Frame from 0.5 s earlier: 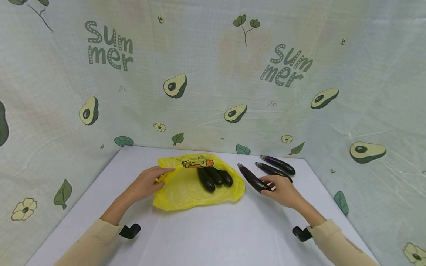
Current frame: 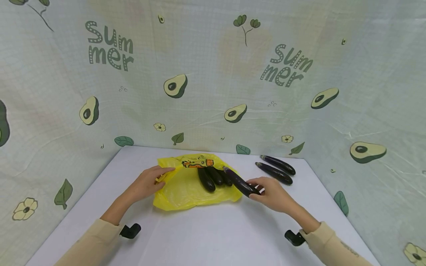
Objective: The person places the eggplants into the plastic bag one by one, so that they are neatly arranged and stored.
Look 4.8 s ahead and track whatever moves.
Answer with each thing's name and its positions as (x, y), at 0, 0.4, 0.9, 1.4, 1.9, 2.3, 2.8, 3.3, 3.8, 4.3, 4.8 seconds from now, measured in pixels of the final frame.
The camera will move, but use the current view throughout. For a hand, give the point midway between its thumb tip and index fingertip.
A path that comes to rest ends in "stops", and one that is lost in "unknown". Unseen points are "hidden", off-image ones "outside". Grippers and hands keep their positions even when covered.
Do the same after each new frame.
dark purple eggplant: (240, 184) (228, 185) (217, 186) (209, 184) (206, 184) (202, 184) (199, 185) (198, 185) (198, 184) (196, 182) (195, 180)
right hand: (250, 193) (238, 193) (226, 195) (217, 193) (211, 193) (208, 193) (204, 193) (202, 194) (203, 195) (199, 191) (197, 187)

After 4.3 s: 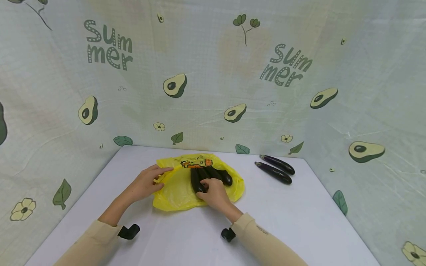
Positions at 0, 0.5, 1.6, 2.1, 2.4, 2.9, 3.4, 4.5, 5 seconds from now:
dark purple eggplant: (274, 171) (274, 171) (274, 171) (274, 171) (274, 171) (274, 171) (275, 171) (270, 172) (264, 171)
right hand: (198, 190) (197, 187) (226, 181) (263, 173) (274, 172) (282, 175) (285, 177) (280, 180) (274, 180)

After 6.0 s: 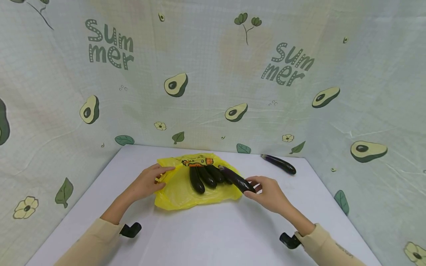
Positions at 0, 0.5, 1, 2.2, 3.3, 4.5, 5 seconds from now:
dark purple eggplant: (237, 180) (222, 182) (208, 182) (190, 186) (188, 185) (186, 181) (186, 181)
right hand: (247, 190) (230, 191) (214, 192) (195, 194) (192, 194) (188, 189) (192, 189)

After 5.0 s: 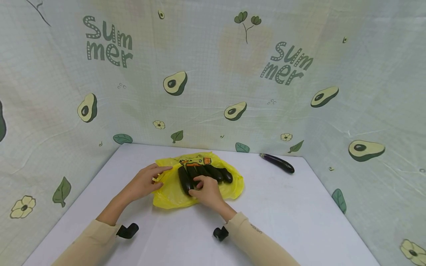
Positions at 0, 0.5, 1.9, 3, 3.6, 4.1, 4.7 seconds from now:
right hand: (191, 188) (224, 177) (290, 167) (290, 166) (288, 171) (290, 171) (286, 174)

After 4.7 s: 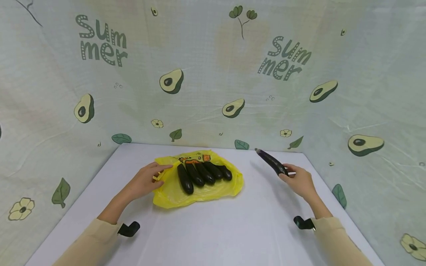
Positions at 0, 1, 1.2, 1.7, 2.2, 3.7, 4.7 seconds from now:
dark purple eggplant: (272, 162) (236, 176) (228, 176) (206, 181) (192, 186) (176, 188) (174, 185)
right hand: (285, 171) (246, 185) (239, 186) (216, 191) (200, 194) (183, 197) (175, 192)

